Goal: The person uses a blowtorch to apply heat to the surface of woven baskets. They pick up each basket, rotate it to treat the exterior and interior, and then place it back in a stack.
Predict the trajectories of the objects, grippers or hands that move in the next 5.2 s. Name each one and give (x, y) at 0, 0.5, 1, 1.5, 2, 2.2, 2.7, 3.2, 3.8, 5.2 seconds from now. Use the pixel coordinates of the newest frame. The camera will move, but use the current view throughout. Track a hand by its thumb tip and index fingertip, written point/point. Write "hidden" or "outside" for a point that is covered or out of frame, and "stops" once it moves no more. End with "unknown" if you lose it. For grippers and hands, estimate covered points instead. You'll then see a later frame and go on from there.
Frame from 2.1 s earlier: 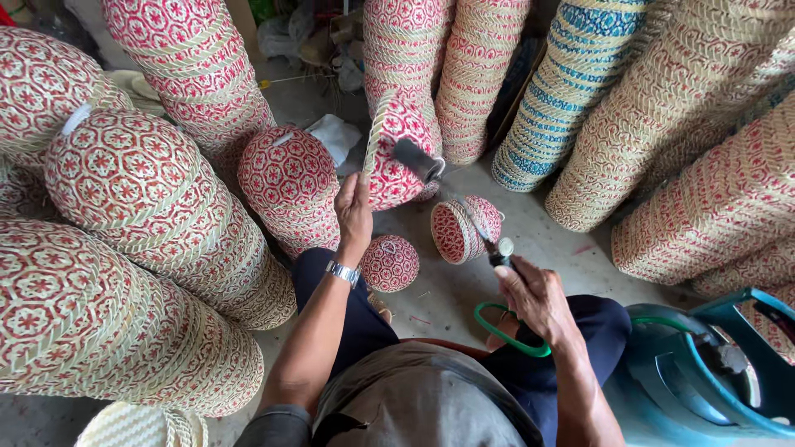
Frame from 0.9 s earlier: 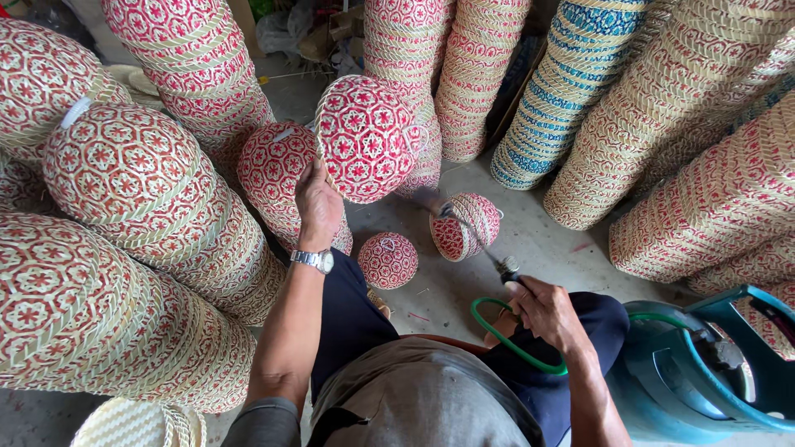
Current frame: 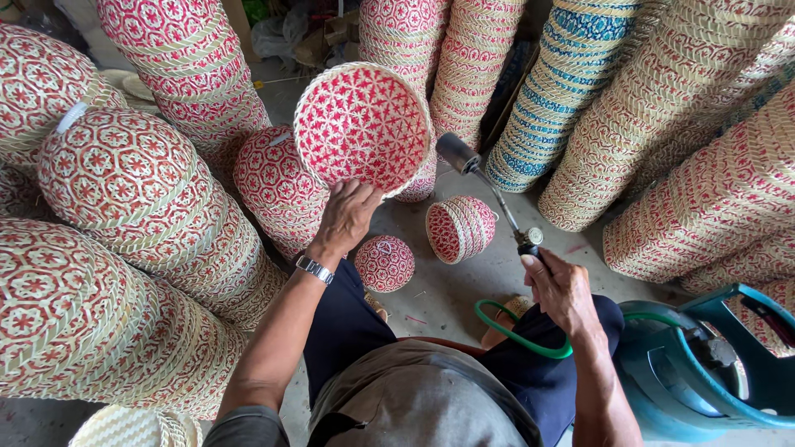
gas blowtorch: (499, 199) (471, 170) (521, 175) (506, 183) (470, 231) (451, 230) (448, 234) (423, 247) (458, 234) (474, 208)
red patterned woven basket: (364, 132) (404, 161) (437, 193) (457, 270) (441, 221) (431, 206) (375, 175) (375, 180) (358, 175) (401, 197)
left hand: (376, 200)/(377, 195) (399, 228)/(405, 218) (448, 266)/(450, 253) (420, 227)/(409, 200) (391, 238)/(393, 229) (389, 238)/(389, 222) (365, 229)/(353, 214) (368, 238)/(348, 220) (354, 233)/(332, 215) (353, 198)/(357, 193)
right hand: (525, 260)/(528, 278) (498, 223)/(500, 229) (488, 230)/(500, 239) (512, 246)/(527, 239) (501, 288)/(507, 279) (478, 282)/(484, 280) (471, 291)/(480, 295) (452, 297)/(460, 291) (484, 295)/(488, 305) (500, 263)/(506, 280)

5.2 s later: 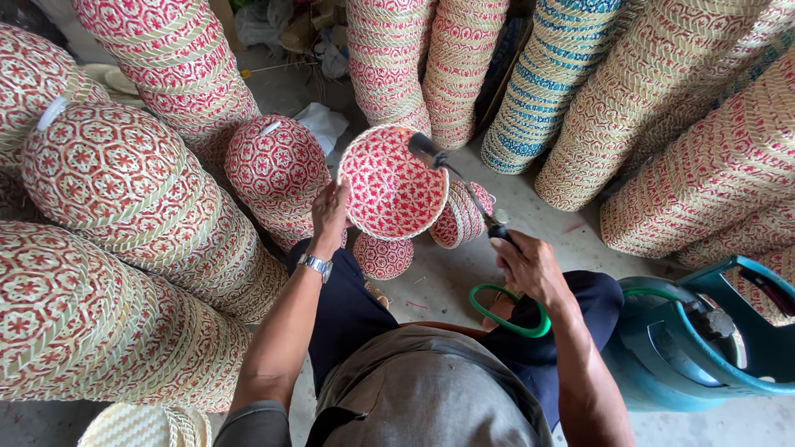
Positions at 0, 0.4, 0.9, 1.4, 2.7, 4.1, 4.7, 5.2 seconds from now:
gas blowtorch: (467, 189) (468, 205) (497, 180) (522, 183) (476, 183) (501, 169) (508, 179) (494, 172)
red patterned woven basket: (393, 181) (405, 178) (422, 207) (457, 239) (274, 145) (268, 148) stops
red patterned woven basket: (383, 253) (383, 253) (383, 253) (383, 253) (383, 253) (380, 230) (374, 240) (396, 223)
left hand: (343, 184)/(348, 178) (357, 191)/(359, 184) (369, 220)/(377, 218) (435, 285)/(424, 240) (248, 169)/(231, 180) (388, 243)/(384, 231) (384, 231)/(372, 231) (382, 234)/(378, 238)
right hand: (495, 243)/(501, 260) (491, 258)/(497, 260) (496, 243)/(511, 248) (503, 237)/(518, 249) (481, 231)/(485, 246) (501, 212)/(498, 217) (506, 223)/(503, 224) (498, 212)/(496, 223)

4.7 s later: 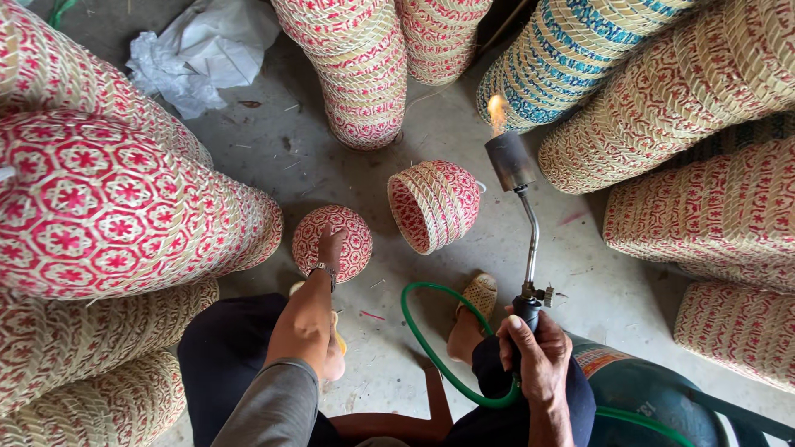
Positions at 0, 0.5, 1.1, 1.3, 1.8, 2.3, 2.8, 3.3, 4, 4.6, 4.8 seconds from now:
gas blowtorch: (533, 236) (513, 232) (469, 342) (489, 373) (511, 431) (556, 433) outside outside outside (573, 366) (608, 336)
red patterned woven basket: (332, 243) (360, 234) (331, 167) (315, 173) (251, 227) (306, 354) (278, 314) (246, 251) (294, 291) (423, 394) (439, 413)
left hand: (348, 225)/(333, 216) (342, 240)/(337, 241) (283, 199)/(295, 191) (249, 198)/(267, 206) (119, 231)/(177, 208) (177, 293)/(224, 264) (183, 267)/(205, 261) (125, 252)/(174, 212) (169, 278)/(214, 240) (319, 360)/(354, 310) (282, 415)/(326, 328)
right hand: (515, 319)/(510, 310) (506, 311)/(499, 319) (500, 425)/(502, 446) outside outside outside outside outside outside (508, 439)/(512, 435) (548, 422)/(565, 419)

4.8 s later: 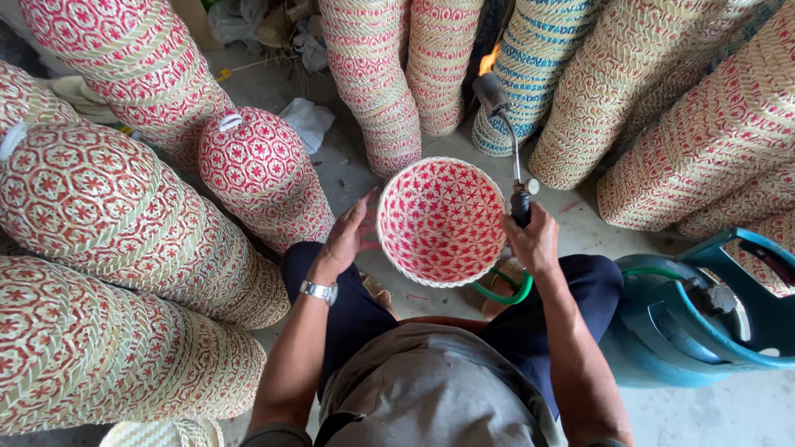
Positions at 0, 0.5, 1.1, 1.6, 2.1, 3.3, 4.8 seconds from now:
gas blowtorch: (513, 149) (480, 176) (429, 224) (419, 242) (416, 238) (497, 178) (454, 214)
red patterned woven basket: (442, 222) (410, 211) (372, 180) (347, 171) (359, 175) (422, 232) (327, 149)
left hand: (358, 207)/(374, 194) (374, 241)/(375, 235) (360, 232)/(333, 214) (348, 222)/(318, 209) (357, 231)/(328, 216) (416, 274)/(393, 231) (273, 179)/(289, 160)
right hand: (504, 216)/(517, 221) (499, 238)/(503, 244) (458, 277)/(457, 264) (461, 297)/(457, 277) (441, 279)/(448, 270) (477, 232)/(488, 243) (490, 272)/(500, 287)

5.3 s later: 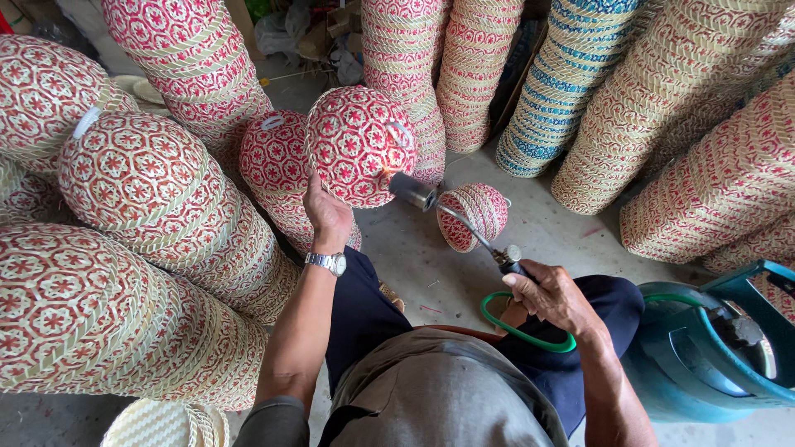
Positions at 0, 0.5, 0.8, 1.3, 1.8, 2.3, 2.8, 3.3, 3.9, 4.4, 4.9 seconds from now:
gas blowtorch: (466, 223) (512, 200) (481, 201) (468, 215) (476, 232) (521, 203) (486, 220) (544, 195) (549, 182) (552, 181) (564, 179)
red patterned woven basket: (360, 147) (378, 158) (392, 166) (388, 164) (371, 152) (384, 154) (380, 151) (287, 111) (285, 145) stops
left hand: (312, 171)/(319, 163) (315, 168)/(323, 176) (355, 175)/(364, 187) (363, 175)/(373, 168) (319, 167)/(331, 156) (312, 156)/(322, 145) (339, 153)/(345, 148) (239, 147)/(240, 138) (249, 182)/(254, 173) (306, 116)/(248, 90) (318, 142)/(268, 95)
right hand: (508, 275)/(517, 289) (538, 250)/(546, 274) (522, 247)/(533, 260) (509, 262)/(517, 257) (517, 278)/(533, 295) (552, 251)/(559, 278) (535, 267)/(539, 270) (567, 250)/(573, 273) (567, 237)/(567, 259) (568, 236)/(565, 255) (571, 233)/(566, 251)

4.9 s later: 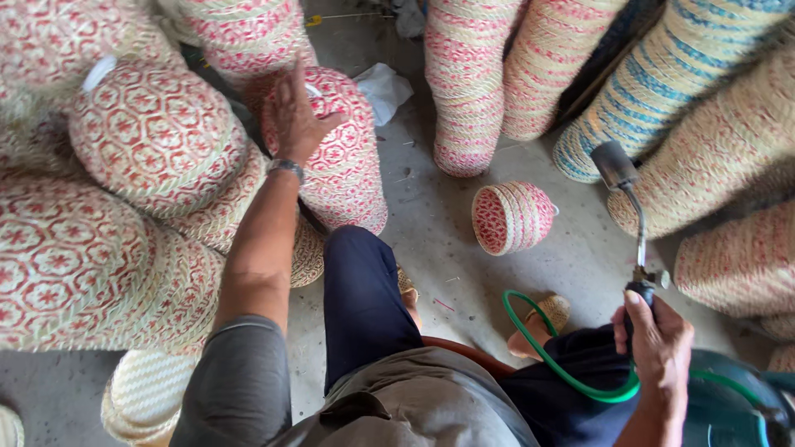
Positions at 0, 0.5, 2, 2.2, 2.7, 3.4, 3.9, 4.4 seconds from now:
gas blowtorch: (638, 223) (653, 233) (587, 198) (584, 194) (565, 203) (614, 206) (541, 243) (554, 245)
red patterned woven basket: hidden hidden (466, 257) (465, 256) (441, 218) (444, 174) (407, 115) (399, 108)
left hand: (346, 119)/(294, 56) (442, 198)/(435, 172) (464, 254)/(460, 258) (456, 258)/(451, 240) (417, 216)/(416, 216) (398, 170)/(407, 191) (341, 141)/(348, 133) (310, 125)/(332, 104)
right hand: (631, 293)/(618, 311) (622, 288)/(616, 296) (577, 243)/(576, 257) (575, 244)/(577, 260) (566, 254)/(559, 268) (611, 277)/(600, 297) (563, 324)/(562, 345) (575, 322)/(574, 344)

